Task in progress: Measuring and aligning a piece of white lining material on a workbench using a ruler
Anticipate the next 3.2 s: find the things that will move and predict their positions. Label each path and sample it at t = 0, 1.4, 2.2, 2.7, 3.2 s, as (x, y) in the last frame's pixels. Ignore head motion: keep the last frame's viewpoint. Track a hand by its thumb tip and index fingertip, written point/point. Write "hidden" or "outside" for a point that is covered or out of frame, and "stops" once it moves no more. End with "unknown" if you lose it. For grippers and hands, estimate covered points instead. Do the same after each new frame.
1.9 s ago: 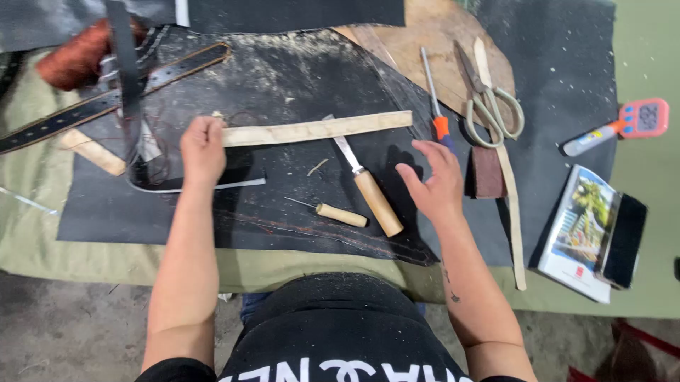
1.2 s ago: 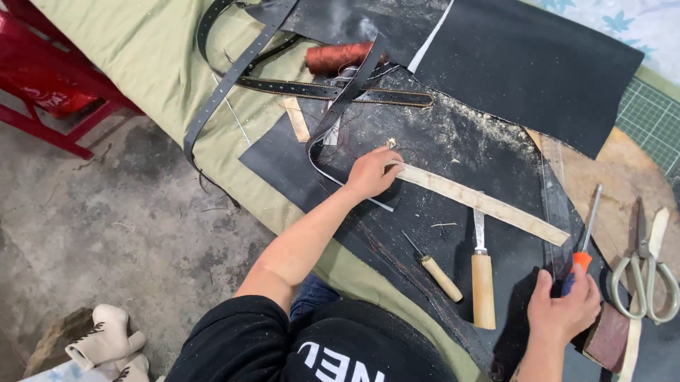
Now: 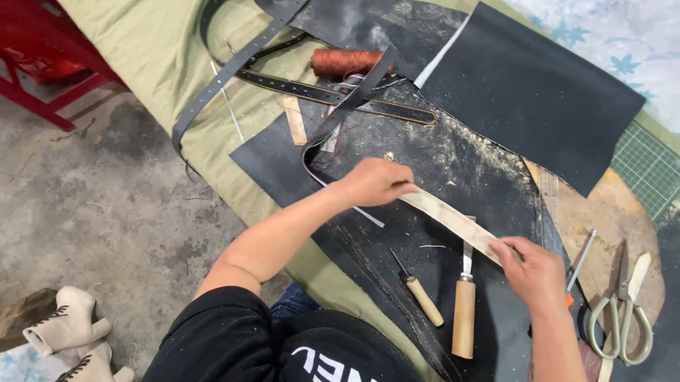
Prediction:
long beige pointed leather strip: (457, 224) (486, 238) stops
short beige leather strip: (294, 120) (290, 113) (273, 97) (299, 102) (317, 102)
left hand: (418, 190)/(407, 186) (300, 125)/(278, 100) (269, 98)/(280, 85) (302, 98)/(303, 93) (311, 114)/(320, 116)
right hand: (490, 245)/(496, 246) (468, 244)/(482, 229) (475, 245)/(482, 236) (483, 249)/(488, 238) (484, 249)/(491, 240)

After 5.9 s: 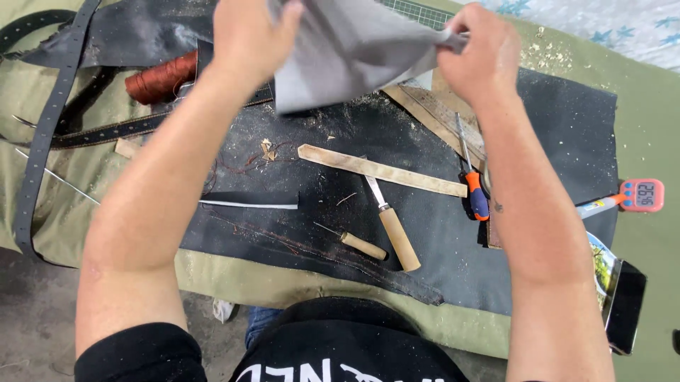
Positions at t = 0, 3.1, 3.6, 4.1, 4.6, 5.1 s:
long beige pointed leather strip: (382, 172) (382, 172) (382, 172) (382, 172) (382, 172) (416, 181)
black sheet with white lining side: (351, 51) hidden (460, 71) (343, 111) (327, 125) (297, 131)

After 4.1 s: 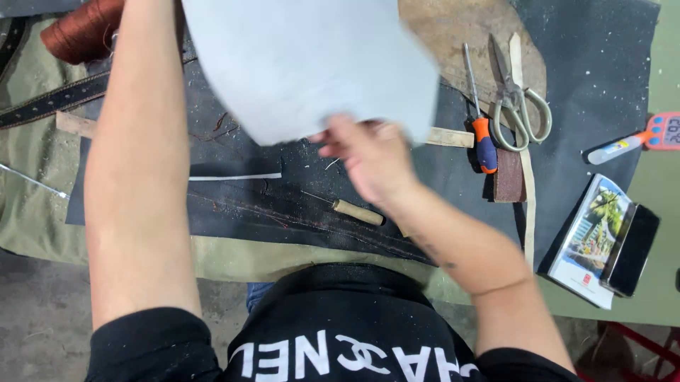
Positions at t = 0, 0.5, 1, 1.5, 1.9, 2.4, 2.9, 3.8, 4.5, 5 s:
long beige pointed leather strip: (448, 137) (448, 137) (415, 136) (459, 122) (535, 108) (513, 100) stops
black sheet with white lining side: (313, 64) (299, 79) (264, 89) (266, 71) (266, 71) (269, 50) (273, 38) (350, 56) (347, 92) (352, 84)
wooden-handled skiving knife: (381, 189) (381, 189) (381, 189) (381, 189) (381, 189) (381, 189) (381, 189) (381, 189) (391, 190) (378, 222)
left hand: outside (237, 144)/(239, 129) (157, 141)/(152, 125) (155, 113)/(142, 100) (152, 21)/(142, 14) outside outside (298, 37)/(296, 12) (348, 157)/(352, 144) (343, 118)/(339, 128)
right hand: (331, 119)/(330, 127) (316, 173)/(317, 175) (432, 148)/(432, 124) (515, 142)/(516, 134) (582, 163)/(584, 162) (409, 42)/(432, 18) (353, 30)/outside unknown

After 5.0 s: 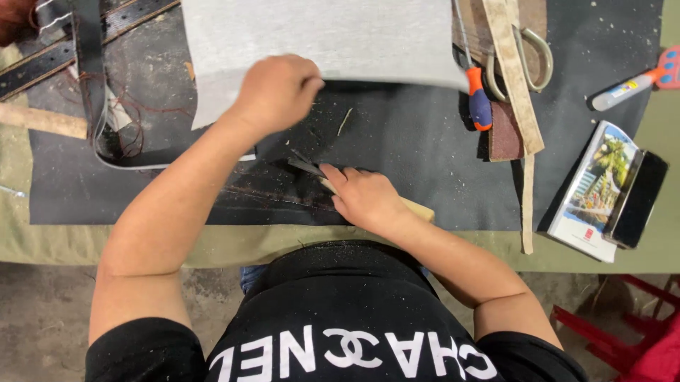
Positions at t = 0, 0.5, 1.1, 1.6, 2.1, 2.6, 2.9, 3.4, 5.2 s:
long beige pointed leather strip: (512, 64) (512, 64) (512, 64) (512, 64) (512, 64) outside outside outside (529, 84)
black sheet with white lining side: (324, 37) (280, 26) (316, 29) stops
wooden-handled skiving knife: (367, 193) (533, 132) hidden hidden hidden hidden (498, 147) stops
wooden-handled awl: (331, 186) (526, 112) (487, 121) stops
left hand: (317, 78)/(314, 91) (316, 122)/(313, 126) (387, 174)/(397, 132) (348, 152)/(341, 99) (351, 174)/(353, 141) (408, 194)/(419, 140) (397, 184)/(405, 140) (300, 131)/(282, 82) (199, 104)/(172, 85)
right hand: (337, 199)/(325, 167) (505, 113)/(539, 84) (489, 70)/(508, 49) (464, 71)/(479, 46) (455, 48)/(454, 3) (464, 43)/(468, 19) (487, 42)/(492, 17) (512, 60)/(515, 45) (561, 18)/(555, 15)

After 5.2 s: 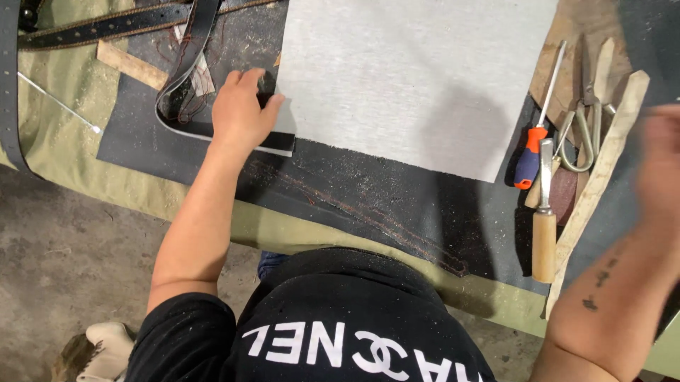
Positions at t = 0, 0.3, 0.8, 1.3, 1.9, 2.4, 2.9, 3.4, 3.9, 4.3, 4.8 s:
black sheet with white lining side: (409, 69) (409, 69) (409, 69) (410, 82) (413, 82) (394, 82) (378, 96) stops
clear plastic ruler: hidden (363, 123) (389, 131) (389, 131) (389, 131) (389, 131) (361, 149) (373, 155) (387, 148) (398, 145) (447, 105)
left hand: (280, 95)/(261, 72) (267, 99)/(265, 86) (258, 131)/(249, 101) (288, 89)/(272, 67) (286, 86)/(270, 62) (268, 80)/(270, 74) (296, 150)/(288, 124) (316, 148)/(318, 143) (325, 146)/(329, 126) (334, 141)/(333, 143) (421, 165)/(421, 141)
right hand: (656, 117)/(650, 112) (434, 134)/(428, 126) (521, 121)/(525, 105) (513, 129)/(519, 113) (495, 135)/(517, 113) (480, 156)/(498, 131) (390, 179)/(398, 148) (439, 183)/(439, 177) (465, 177)/(467, 164) (468, 186)/(471, 169) (422, 189)/(426, 185)

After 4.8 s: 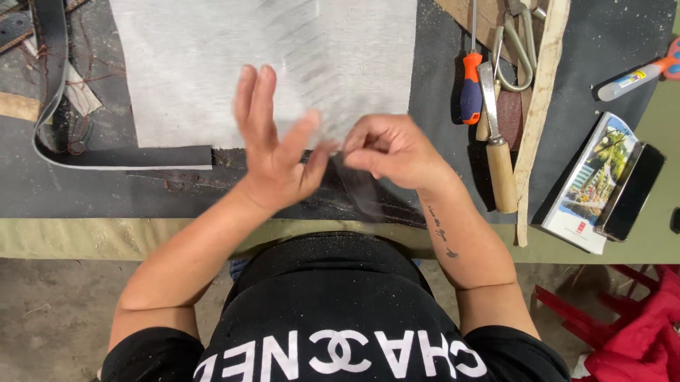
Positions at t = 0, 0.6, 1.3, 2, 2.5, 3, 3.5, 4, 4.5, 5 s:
clear plastic ruler: (303, 64) (343, 132) (292, 130) (291, 130) (292, 130) (283, 131) (290, 136) (280, 133) stops
left hand: (333, 134)/(311, 111) (269, 159)/(269, 127) (323, 154)/(326, 121) (326, 149)/(335, 136) (347, 156)/(361, 137) (326, 171)/(322, 126) (240, 166)/(234, 131) (320, 183)/(306, 136) (319, 183)/(315, 140) (319, 184)/(316, 142)
right hand: (347, 159)/(350, 153) (456, 101)/(490, 70) (406, 149)/(411, 123) (400, 146)/(404, 122) stops

